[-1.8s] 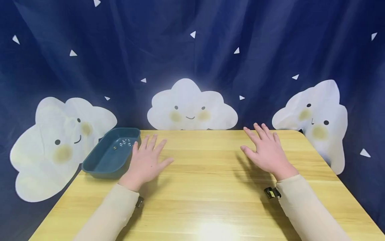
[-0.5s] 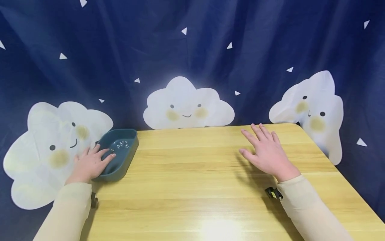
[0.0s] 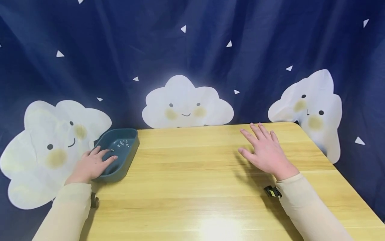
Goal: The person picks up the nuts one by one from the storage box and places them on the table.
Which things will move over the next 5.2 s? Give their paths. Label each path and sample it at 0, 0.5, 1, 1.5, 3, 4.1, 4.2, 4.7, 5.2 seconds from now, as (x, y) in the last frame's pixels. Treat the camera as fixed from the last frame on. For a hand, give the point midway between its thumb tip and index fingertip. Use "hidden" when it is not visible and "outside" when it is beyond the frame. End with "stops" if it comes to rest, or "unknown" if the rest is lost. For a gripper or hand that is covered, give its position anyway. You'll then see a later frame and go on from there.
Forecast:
teal plastic storage box: (115, 155) (127, 156) (141, 156) (156, 159) (208, 166) stops
left hand: (110, 154) (121, 155) (135, 157) (149, 161) (190, 189) (190, 193) stops

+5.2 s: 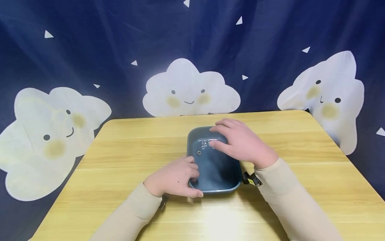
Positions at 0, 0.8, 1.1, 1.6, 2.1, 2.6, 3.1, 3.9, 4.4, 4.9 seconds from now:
dark metal nut: (199, 153) (199, 153) (199, 153) (199, 153) (201, 159) (206, 162) (210, 166) stops
right hand: (209, 138) (196, 141) (193, 146) (193, 156) (198, 163) (205, 165) (210, 166) stops

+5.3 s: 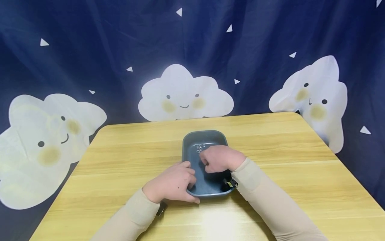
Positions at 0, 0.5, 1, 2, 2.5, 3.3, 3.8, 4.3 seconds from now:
dark metal nut: (206, 166) (208, 163) (210, 160) (223, 150) (228, 147) (236, 143) stops
right hand: (207, 167) (209, 164) (212, 161) (225, 151) (230, 148) (239, 144) stops

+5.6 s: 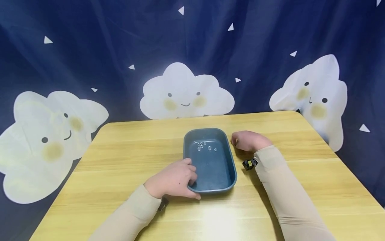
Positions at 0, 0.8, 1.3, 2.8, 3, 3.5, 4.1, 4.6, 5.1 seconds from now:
small silver nut: (215, 149) (215, 149) (215, 149) (210, 159) stops
right hand: (236, 146) (224, 138) (210, 143) (212, 159) stops

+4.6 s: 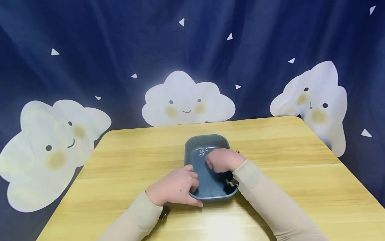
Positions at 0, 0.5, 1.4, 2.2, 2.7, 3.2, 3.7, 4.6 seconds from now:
small silver nut: (212, 169) (212, 168) (219, 158) (235, 147) (239, 147) (239, 150) stops
right hand: (213, 168) (213, 165) (221, 155) (240, 146) (242, 145) (243, 149) (242, 149) (240, 148)

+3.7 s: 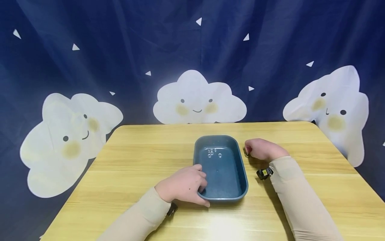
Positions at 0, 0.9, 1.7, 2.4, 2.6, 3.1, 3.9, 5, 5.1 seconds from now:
larger silver nut: (220, 155) (220, 155) (220, 155) (220, 155) (220, 155) (220, 155) hidden (219, 165) (219, 165)
right hand: (252, 152) (250, 151) (242, 149) (232, 153) (230, 155) (220, 154) (214, 159) (221, 165) (221, 165)

